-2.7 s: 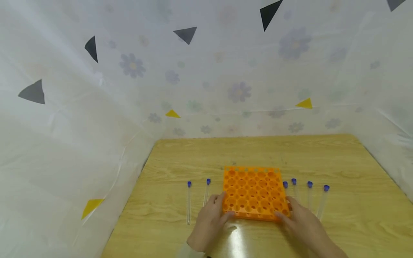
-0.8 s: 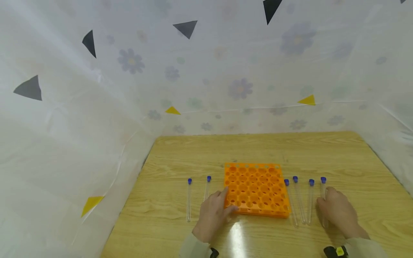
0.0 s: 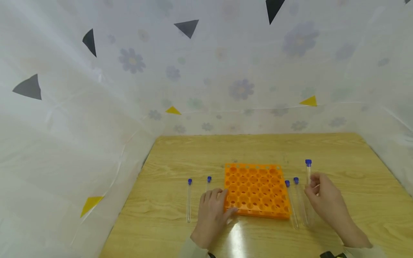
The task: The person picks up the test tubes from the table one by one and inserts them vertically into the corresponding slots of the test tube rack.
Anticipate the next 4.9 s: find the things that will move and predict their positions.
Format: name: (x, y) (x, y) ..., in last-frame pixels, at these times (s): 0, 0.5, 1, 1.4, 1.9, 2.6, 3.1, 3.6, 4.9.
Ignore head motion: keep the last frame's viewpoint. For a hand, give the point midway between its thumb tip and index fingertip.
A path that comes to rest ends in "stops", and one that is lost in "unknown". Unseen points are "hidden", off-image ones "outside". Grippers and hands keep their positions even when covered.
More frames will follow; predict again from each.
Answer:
clear test tube with blue cap: (309, 184) (299, 186) (291, 192) (290, 196) (289, 201) stops
right hand: (309, 182) (299, 183) (293, 189) (291, 196) (291, 202) (290, 204) (299, 196) (308, 192) (313, 199)

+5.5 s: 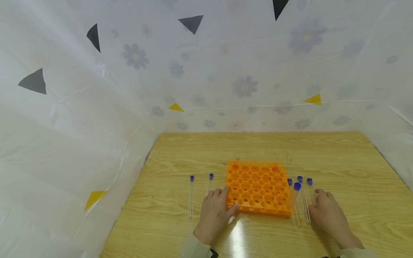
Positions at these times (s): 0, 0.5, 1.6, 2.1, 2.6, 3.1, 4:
clear test tube with blue cap: (314, 200) (313, 190) (301, 181) (294, 189) (292, 192) stops
right hand: (317, 198) (316, 192) (300, 184) (295, 190) (292, 190) (295, 191) (308, 189)

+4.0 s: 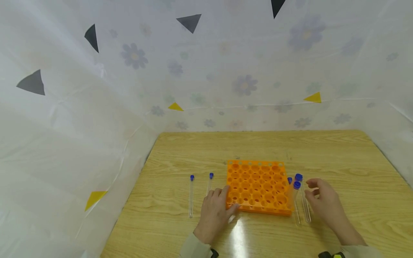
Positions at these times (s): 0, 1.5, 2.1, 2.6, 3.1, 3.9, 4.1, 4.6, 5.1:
clear test tube with blue cap: (305, 199) (307, 197) (303, 188) (300, 179) (298, 172) (293, 171) (290, 174) (287, 177) (287, 179)
right hand: (308, 188) (308, 194) (305, 189) (303, 182) (300, 174) (293, 173) (292, 176) (292, 178) (292, 179)

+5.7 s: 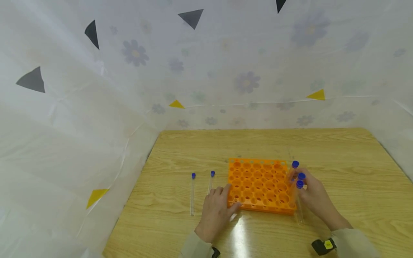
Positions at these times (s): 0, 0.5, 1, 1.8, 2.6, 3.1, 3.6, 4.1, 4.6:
clear test tube with blue cap: (297, 200) (297, 200) (297, 200) (298, 200) (299, 200) (301, 198) (302, 191) (301, 181) (302, 168)
right hand: (294, 178) (298, 178) (299, 185) (301, 199) (301, 199) (300, 198) (301, 191) (302, 180) (304, 166)

